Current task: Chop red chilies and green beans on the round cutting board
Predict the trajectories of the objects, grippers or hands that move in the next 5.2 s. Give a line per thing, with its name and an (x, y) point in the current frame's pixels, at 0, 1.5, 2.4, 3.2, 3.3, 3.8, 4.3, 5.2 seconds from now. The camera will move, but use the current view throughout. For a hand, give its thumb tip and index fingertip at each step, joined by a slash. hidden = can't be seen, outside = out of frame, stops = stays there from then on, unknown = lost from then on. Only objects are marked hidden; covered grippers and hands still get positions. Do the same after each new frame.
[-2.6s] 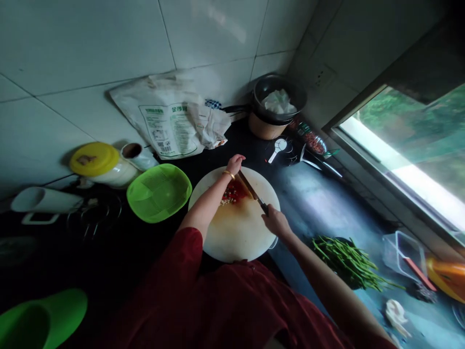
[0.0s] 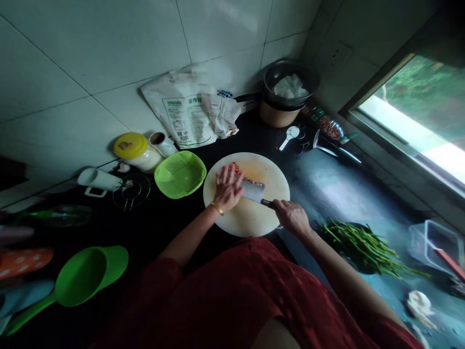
steel cleaver: (254, 193) (286, 203) (239, 175) (245, 171) (243, 169) (235, 175) (241, 180) (430, 317)
chopped red chilies: (237, 173) (234, 178) hidden (236, 164) (235, 163) (242, 165) stops
left hand: (242, 188)/(241, 172) (216, 186)/(218, 183) (203, 204)/(207, 201) (202, 206)/(206, 203) (201, 206)/(206, 203) (201, 204)/(206, 201) (220, 178)/(224, 170) (312, 211)/(319, 196)
right hand: (278, 210)/(273, 205) (290, 241)/(290, 243) (258, 190)/(260, 190) (273, 173)/(271, 172) (271, 174)/(269, 174) (250, 195)/(252, 194) (266, 197)/(265, 195) (379, 333)/(374, 333)

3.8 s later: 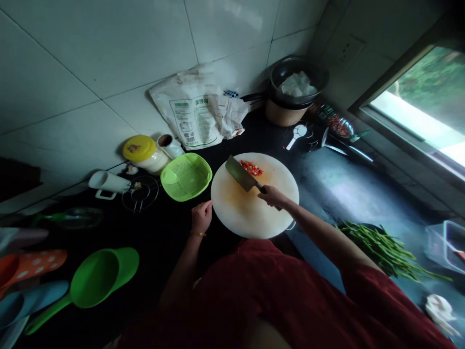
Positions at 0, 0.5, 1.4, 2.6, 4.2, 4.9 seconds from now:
steel cleaver: (243, 175) (249, 181) (454, 323) (453, 314) (443, 284) (457, 326)
bunch of green beans: (376, 248) (376, 248) (376, 248) (423, 257) (269, 199) (274, 208)
left hand: (210, 205)/(214, 202) (229, 180)/(232, 171) (323, 211)/(331, 196) (402, 242)/(411, 233) (258, 207)/(250, 185) (369, 252)/(391, 232)
right hand: (259, 196)/(260, 195) (275, 198)/(274, 196) (399, 339)/(393, 338) outside/(423, 348) (416, 322)/(409, 318) outside

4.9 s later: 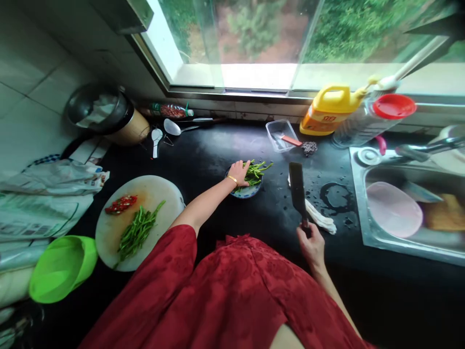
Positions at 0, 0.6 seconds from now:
steel cleaver: (297, 191) (289, 184)
left hand: (248, 186)/(249, 162) (242, 177)/(245, 161)
right hand: (298, 227)/(300, 225) (297, 211)/(301, 206)

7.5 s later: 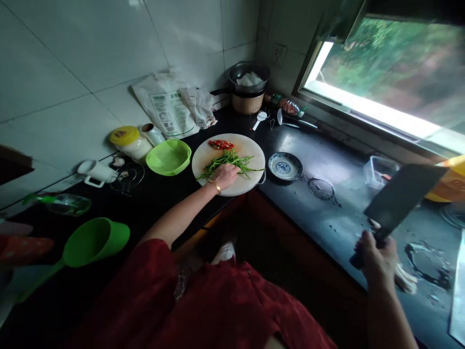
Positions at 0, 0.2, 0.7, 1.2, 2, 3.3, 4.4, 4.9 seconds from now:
steel cleaver: (398, 202) (344, 178) (283, 172) (273, 173) (274, 165) (265, 171) (270, 177) (269, 176)
left hand: (237, 173)/(239, 173) (244, 171)/(245, 177) (236, 153)/(236, 154) (243, 168)/(234, 151) (241, 187)/(241, 189) (229, 157)/(232, 153) (235, 177)/(233, 165) (234, 172)/(237, 170)
right hand: (363, 229)/(369, 229) (318, 206)/(321, 207) (280, 193)/(282, 198) (279, 191)/(280, 196) (279, 184)/(279, 188) (272, 188)/(272, 190) (277, 195)/(277, 198) (276, 193)/(276, 197)

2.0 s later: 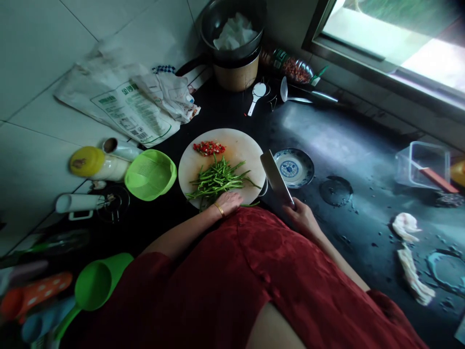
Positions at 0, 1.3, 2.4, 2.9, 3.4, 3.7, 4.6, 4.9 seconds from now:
steel cleaver: (277, 178) (266, 184) (273, 192) (272, 191) (269, 176) (262, 171) (252, 172) (252, 173)
left hand: (239, 204)/(239, 204) (220, 174)/(223, 164) (231, 193)/(227, 177) (228, 189)/(233, 183) (239, 169)/(238, 171) (240, 167)/(241, 170) (237, 173)/(236, 174) (236, 172)/(237, 173)
right hand: (284, 207)/(284, 208) (275, 211)/(275, 209) (282, 218)/(281, 216) (281, 218)/(280, 217) (280, 203)/(280, 194) (275, 196)/(273, 190) (267, 195)/(269, 196) (266, 196)/(268, 196)

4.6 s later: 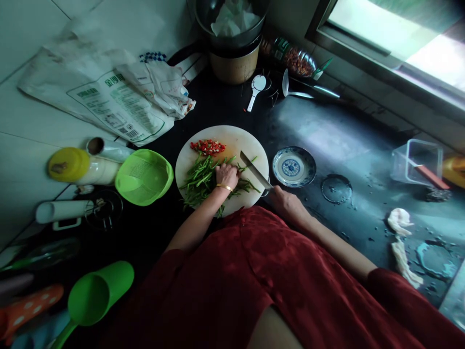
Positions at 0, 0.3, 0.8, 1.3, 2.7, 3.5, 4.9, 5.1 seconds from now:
steel cleaver: (256, 172) (255, 173) (250, 171) (279, 162) (277, 176) (254, 170) (260, 165) (263, 165)
left hand: (239, 173)/(237, 173) (238, 171)/(239, 172) (236, 172)/(239, 173) (244, 164)/(242, 163) (243, 184)/(243, 171) (246, 185)/(237, 165) (199, 172)/(196, 158) (201, 173)/(197, 165)
right hand: (272, 196)/(273, 196) (270, 196)/(272, 196) (263, 194)/(263, 191) (287, 192)/(286, 193) (285, 203)/(285, 206) (268, 192)/(269, 191) (274, 187)/(274, 189) (277, 188)/(277, 191)

